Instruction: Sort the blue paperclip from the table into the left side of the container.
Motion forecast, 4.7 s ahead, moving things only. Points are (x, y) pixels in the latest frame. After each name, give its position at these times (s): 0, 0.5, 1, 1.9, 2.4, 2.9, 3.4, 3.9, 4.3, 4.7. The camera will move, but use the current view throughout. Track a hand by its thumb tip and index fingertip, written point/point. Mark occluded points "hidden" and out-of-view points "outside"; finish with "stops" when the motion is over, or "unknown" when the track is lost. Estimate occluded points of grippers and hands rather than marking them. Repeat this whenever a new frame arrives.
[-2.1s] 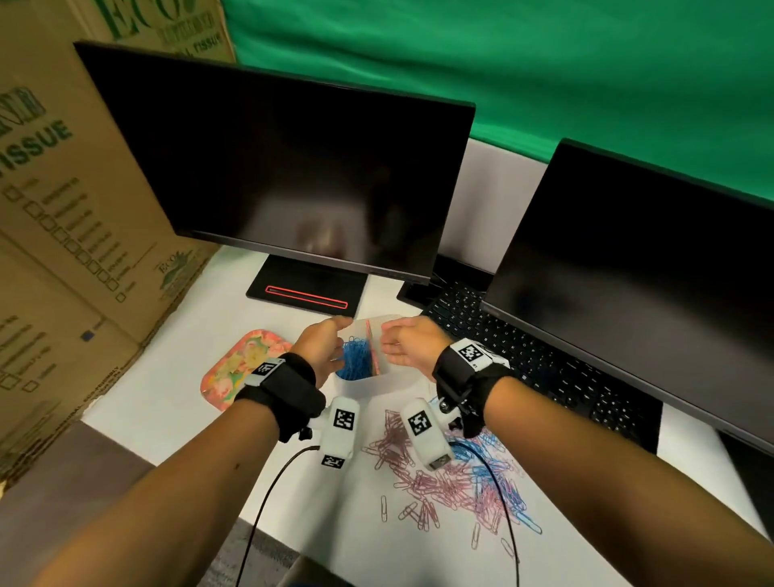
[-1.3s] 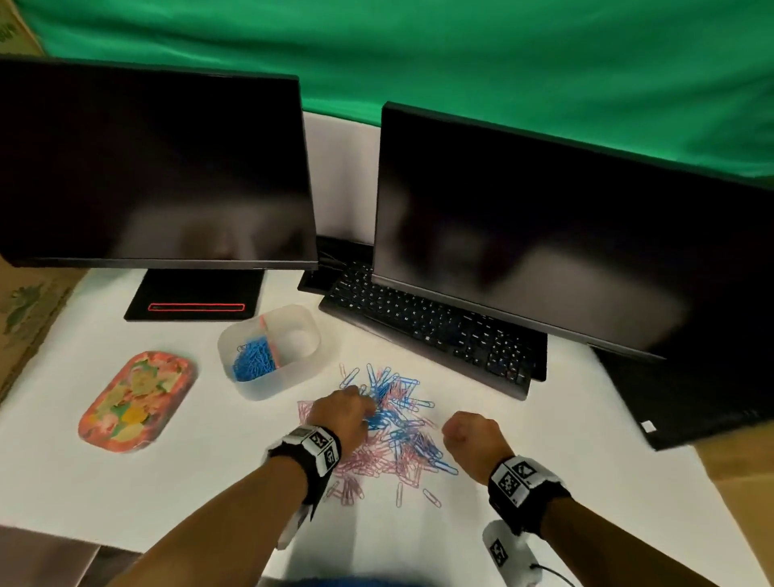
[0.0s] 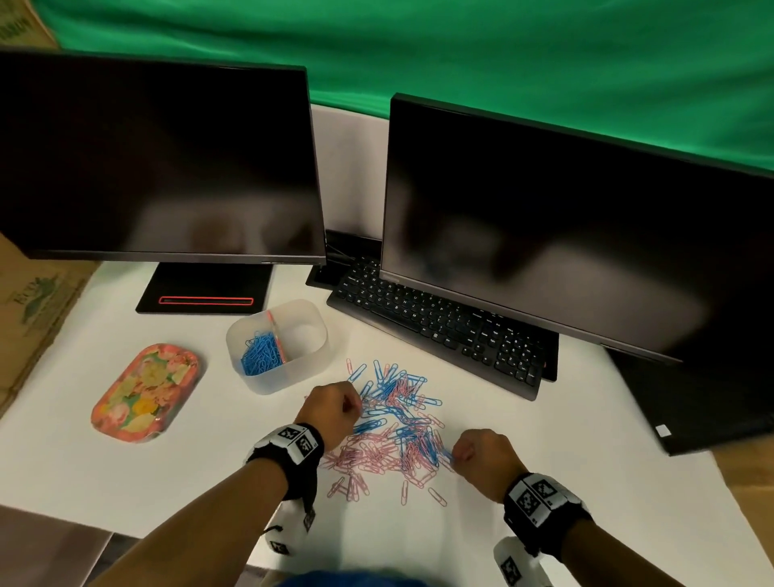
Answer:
bunch of blue paperclips: (449, 456) (447, 407) (437, 397) (345, 351) hidden hidden hidden hidden hidden hidden
bunch of blue paperclips: hidden (352, 396) (328, 379) (283, 348) hidden hidden hidden hidden hidden hidden
left hand: (354, 411)/(360, 413) (344, 395)/(356, 390) (358, 421)/(358, 417) (285, 360)/(296, 348) (245, 342)/(252, 334) (341, 378)/(353, 372) (342, 391)/(348, 383) (333, 394)/(338, 382) (328, 394)/(332, 381) (339, 392)/(340, 384)
right hand: (456, 461)/(457, 464) (457, 418)/(454, 407) (446, 392)/(445, 390) (337, 342)/(328, 338) (289, 316)/(286, 322) (430, 368)/(420, 364) (426, 389)/(422, 384) (432, 395)/(428, 395) (447, 397)/(429, 384) (442, 383)/(438, 392)

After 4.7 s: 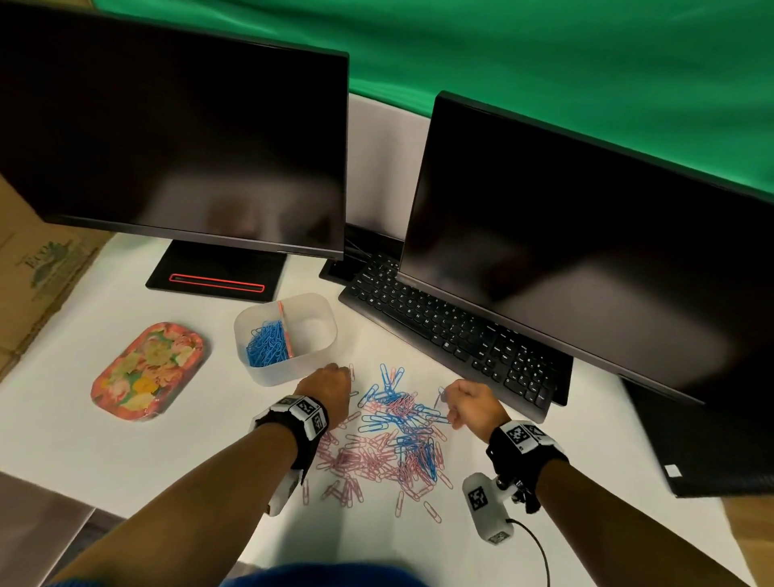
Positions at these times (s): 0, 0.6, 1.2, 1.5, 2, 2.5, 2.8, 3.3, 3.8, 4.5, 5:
bunch of blue paperclips: (439, 399) (445, 393) (459, 404) (467, 415) (459, 415) (458, 419) (468, 428) (468, 400) (452, 381) hidden hidden
blue paperclip: (366, 396) (366, 396) (365, 391) (359, 381) (356, 369) (362, 378) (361, 381) (359, 385) (361, 386) hidden hidden
left hand: (343, 391)/(344, 383) (357, 385)/(362, 383) (350, 390)/(352, 392) (343, 386)/(357, 379) (353, 384)/(351, 388) (365, 392)/(353, 392) (357, 386)/(353, 394) (345, 383)/(345, 379) (348, 386)/(344, 380) (250, 327)/(259, 326) (279, 323)/(289, 321)
right hand: (450, 395)/(444, 405) (442, 384)/(448, 388) (451, 391)/(447, 391) (456, 397)/(449, 397) (444, 422)/(447, 414) (451, 432)/(446, 432) (458, 450)/(455, 444) (447, 414)/(447, 404) (430, 394)/(430, 384) unknown

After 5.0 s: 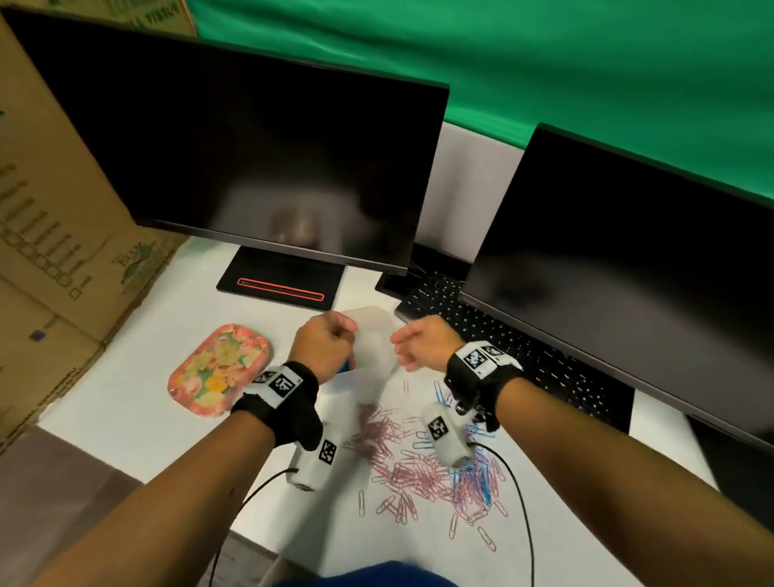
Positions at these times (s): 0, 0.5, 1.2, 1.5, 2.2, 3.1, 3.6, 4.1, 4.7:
bunch of blue paperclips: hidden hidden hidden hidden (437, 419) (410, 388) (336, 346) hidden hidden
bunch of blue paperclips: hidden hidden hidden (519, 464) (458, 463) (462, 434) (385, 367) hidden hidden
left hand: (347, 334)/(357, 333) (429, 439)/(434, 423) (421, 437)/(427, 425) (424, 433)/(428, 422) (425, 431)/(421, 419) (405, 399)/(404, 396) (337, 363)/(335, 358) (314, 346)/(319, 338) (414, 436)/(433, 419)
right hand: (406, 348)/(391, 345) (495, 438)/(483, 444) (500, 457)/(489, 456) (508, 464)/(498, 464) (462, 460)/(453, 446) (468, 438)/(468, 436) (379, 367)/(378, 360) (363, 338)/(356, 335) (488, 428)/(476, 409)

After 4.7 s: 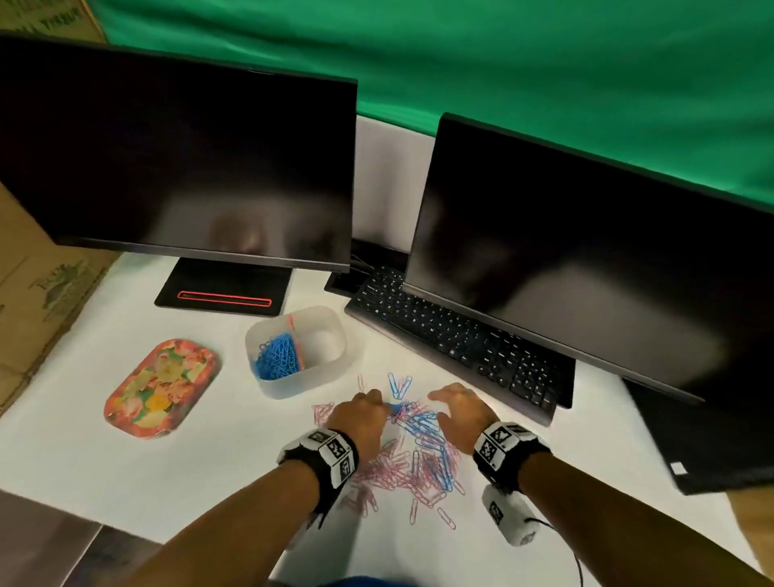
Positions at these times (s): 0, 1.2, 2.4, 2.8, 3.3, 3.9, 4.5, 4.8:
bunch of blue paperclips: (414, 416) (399, 410) (437, 383) (441, 388) (337, 351) hidden hidden hidden
bunch of blue paperclips: hidden (365, 395) (402, 400) (354, 385) (276, 360) hidden hidden hidden
left hand: (370, 429)/(389, 410) (356, 398)/(367, 390) (389, 397)/(400, 393) (383, 409)/(388, 406) (279, 335)/(292, 335) (279, 318)/(287, 314) (344, 377)/(352, 376) (364, 388)/(372, 385)
right hand: (441, 413)/(431, 395) (411, 406)/(393, 391) (438, 383)/(436, 376) (443, 382)/(433, 382) (339, 341)/(321, 339) (366, 329)/(352, 326) (416, 394)/(416, 395) (425, 398)/(422, 392)

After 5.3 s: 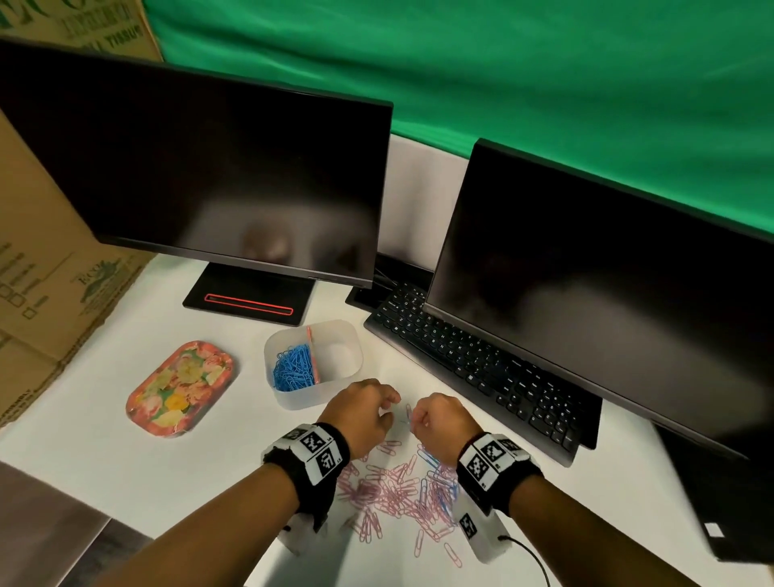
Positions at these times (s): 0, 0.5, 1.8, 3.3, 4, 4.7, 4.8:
bunch of blue paperclips: hidden hidden (417, 470) (432, 452) (415, 448) (391, 432) (388, 429)
bunch of blue paperclips: hidden hidden (483, 457) (458, 468) (490, 459) (449, 458) (448, 459)
left hand: (391, 409)/(400, 398) (286, 353)/(296, 358) (401, 461)/(412, 446) (427, 447)/(437, 442) (397, 451)/(412, 446) (386, 417)/(403, 427) (381, 420)/(394, 423)
right hand: (417, 423)/(412, 429) (431, 405)/(427, 400) (481, 478)/(477, 474) (479, 471)/(471, 472) (482, 460)/(475, 467) (461, 459)/(456, 461) (465, 458)/(462, 460)

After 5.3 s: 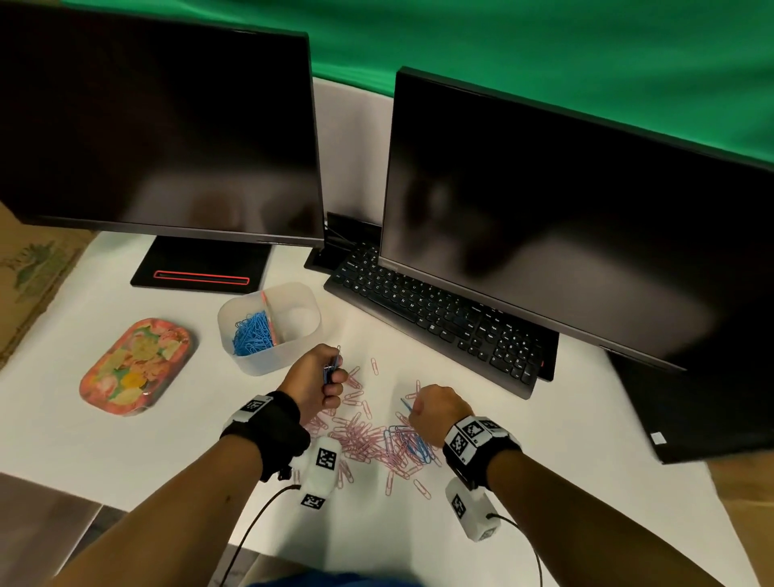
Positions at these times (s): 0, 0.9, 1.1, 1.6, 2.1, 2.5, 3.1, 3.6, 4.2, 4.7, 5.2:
bunch of blue paperclips: (329, 370) (234, 326) hidden hidden hidden hidden hidden hidden hidden hidden hidden
bunch of blue paperclips: (408, 405) (255, 328) hidden hidden hidden hidden hidden hidden hidden hidden hidden
blue paperclip: hidden hidden hidden hidden hidden (381, 425) (377, 426) (376, 416) (376, 403) (371, 400) hidden
left hand: (338, 356)/(337, 365) (225, 294)/(237, 302) (227, 290)/(235, 298) (301, 331)/(308, 328) (387, 437)/(397, 434) (370, 419)/(371, 422) (357, 404)/(368, 404) (377, 420)/(380, 421) (363, 402)/(384, 392) (360, 406)/(375, 396) (392, 412)/(396, 409)
right hand: (414, 410)/(419, 414) (256, 321)/(260, 329) (248, 319)/(252, 317) (354, 337)/(341, 335) (427, 442)/(434, 440) (434, 429)/(432, 436) (453, 427)/(451, 444) (422, 436)/(431, 428) (426, 433)/(428, 427) (430, 434)/(424, 422) (453, 401)/(458, 414)

